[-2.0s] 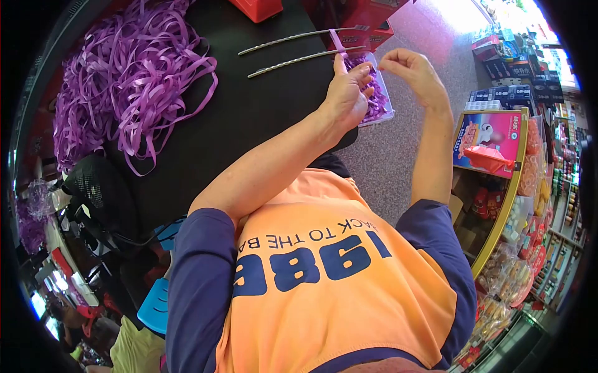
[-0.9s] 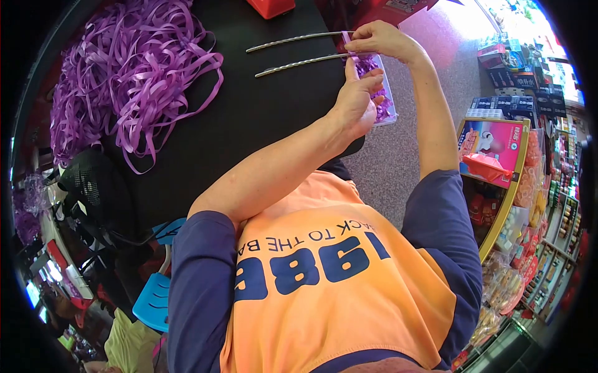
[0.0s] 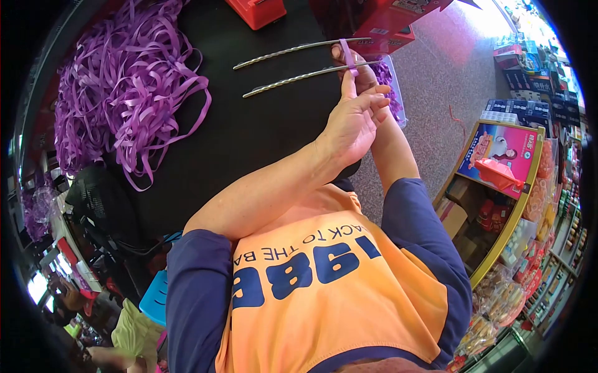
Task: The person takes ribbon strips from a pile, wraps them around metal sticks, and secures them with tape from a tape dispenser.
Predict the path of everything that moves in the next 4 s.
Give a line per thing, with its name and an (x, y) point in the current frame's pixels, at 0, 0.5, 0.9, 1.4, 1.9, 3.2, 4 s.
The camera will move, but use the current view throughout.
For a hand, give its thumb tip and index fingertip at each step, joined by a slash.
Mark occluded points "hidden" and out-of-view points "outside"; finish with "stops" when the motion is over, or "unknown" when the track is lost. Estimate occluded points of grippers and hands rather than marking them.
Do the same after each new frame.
right hand: (359, 55)/(333, 50) (357, 51)/(349, 49) (379, 46)/(373, 52) (366, 44)/(360, 49) (375, 46)/(361, 52) (352, 54)/(353, 53) (353, 52)/(352, 56)

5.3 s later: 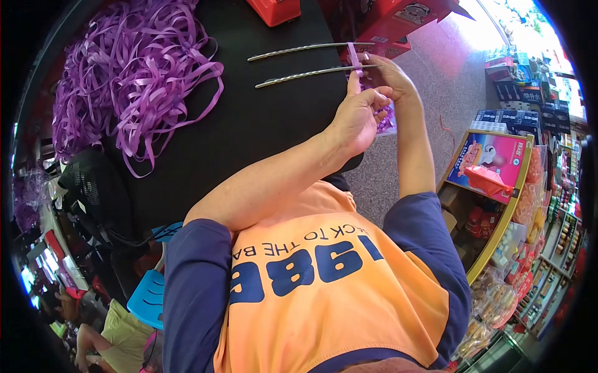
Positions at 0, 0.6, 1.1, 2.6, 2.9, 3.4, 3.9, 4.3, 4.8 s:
left hand: (382, 96)/(369, 68) (384, 98)/(358, 71) (382, 99)/(369, 69) (381, 97)/(370, 69) (379, 96)/(361, 69) (383, 98)/(364, 66) (384, 105)/(356, 68) stops
right hand: (365, 53)/(354, 57) (363, 60)/(345, 61) (362, 52)/(355, 56) (356, 59)/(349, 61) (350, 53)/(343, 56) (368, 58)/(362, 56) (350, 59)/(347, 51) (355, 58)/(354, 54) (373, 60)/(366, 57)

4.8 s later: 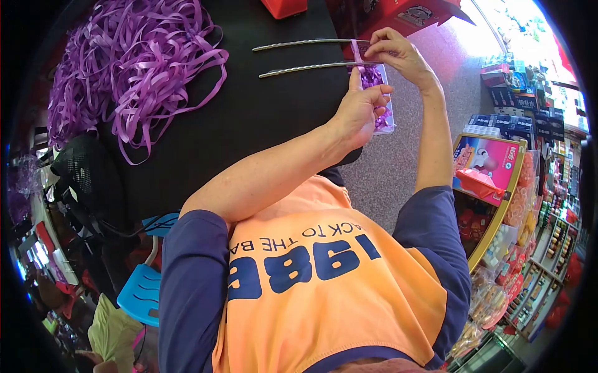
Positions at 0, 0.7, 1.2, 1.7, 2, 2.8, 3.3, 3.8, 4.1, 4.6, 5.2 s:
coiled purple ribbon: (357, 53) (356, 53) (355, 53) (356, 54) (355, 52) (394, 57) hidden hidden hidden hidden hidden
long purple ribbon strip: hidden hidden hidden hidden hidden hidden hidden hidden hidden (112, 70) outside
left hand: (384, 100)/(360, 64) (385, 100)/(358, 67) (399, 129)/(405, 110) (404, 128)/(408, 125) (355, 59)/(358, 33) (339, 63)/(332, 27) (340, 55)/(343, 35) (364, 121)/(336, 111) (363, 116)/(341, 108) (352, 91)/(366, 83) (348, 95)/(355, 88)
right hand: (375, 57)/(368, 55) (375, 48)/(367, 37) (353, 45)/(348, 44) (385, 36)/(379, 36) (361, 58)/(356, 65) (396, 60)/(392, 64) (375, 99)/(371, 101) (416, 87)/(412, 81) (240, 47)/(226, 32) (111, 75)/(115, 59) unknown

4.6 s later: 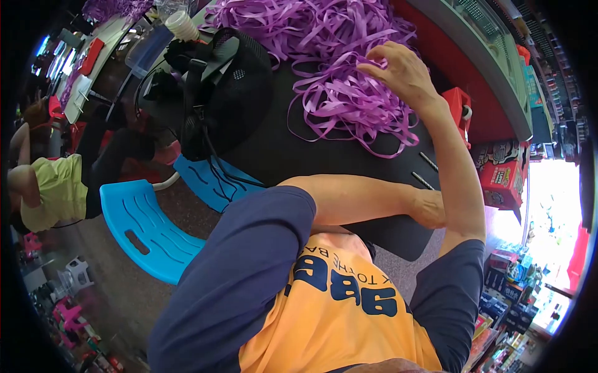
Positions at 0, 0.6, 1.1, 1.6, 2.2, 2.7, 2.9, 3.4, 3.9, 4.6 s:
long purple ribbon strip: (366, 64) (442, 51) (500, 137) (494, 192) (471, 202) (452, 250) (467, 272) (463, 266) (472, 242) (466, 226)
left hand: (447, 224)/(456, 226) (440, 223)/(445, 222) (448, 228)/(451, 225) (436, 196)/(431, 189) (426, 101)/(424, 95) (470, 209)/(489, 197) (457, 256)/(466, 251) (465, 242)/(467, 247) (477, 234)/(476, 234) (485, 219)/(483, 215)
right hand: (366, 68)/(373, 60) (530, 45)/(523, 34) (564, 173)/(561, 145) (519, 226)/(523, 208) (488, 271)/(491, 265) (481, 260)/(483, 251) (499, 278)/(502, 270) (469, 293)/(472, 289) (462, 253)/(468, 248) (471, 229)/(471, 222)

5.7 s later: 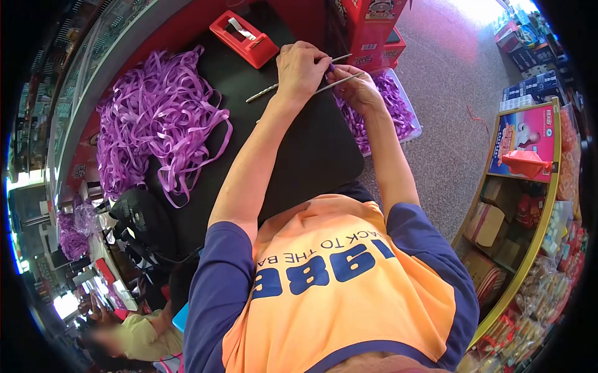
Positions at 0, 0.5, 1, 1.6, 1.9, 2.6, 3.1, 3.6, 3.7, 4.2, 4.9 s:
long purple ribbon strip: (333, 72) (332, 75) (338, 93) (340, 103) (340, 104) (368, 130) (373, 127) (371, 137) (375, 137) (396, 114) (369, 129)
right hand: (338, 68)/(332, 66) (329, 73)/(324, 70) (346, 115)/(346, 112) (352, 137)/(352, 132) (355, 156)/(354, 151) (395, 199)/(396, 198) (416, 187)/(417, 177) (402, 203)/(406, 202) (408, 202)/(411, 201) (464, 164)/(471, 156) (406, 189)/(407, 183)

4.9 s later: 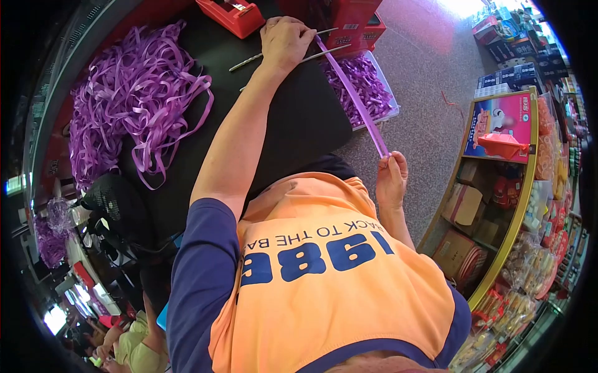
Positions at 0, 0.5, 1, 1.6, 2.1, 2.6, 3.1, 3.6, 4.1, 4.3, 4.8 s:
long purple ribbon strip: (355, 98) (349, 97) (363, 102) (325, 6) (302, 15) (324, 51) (327, 69) (338, 72) (326, 50) (321, 31) (316, 39)
right hand: (393, 159)/(394, 153) (382, 158)/(383, 148) (406, 166)/(410, 159) outside outside (301, 6)/(288, 11) (365, 95)/(350, 90) (396, 104)/(372, 92) (404, 36)/(367, 19) outside outside

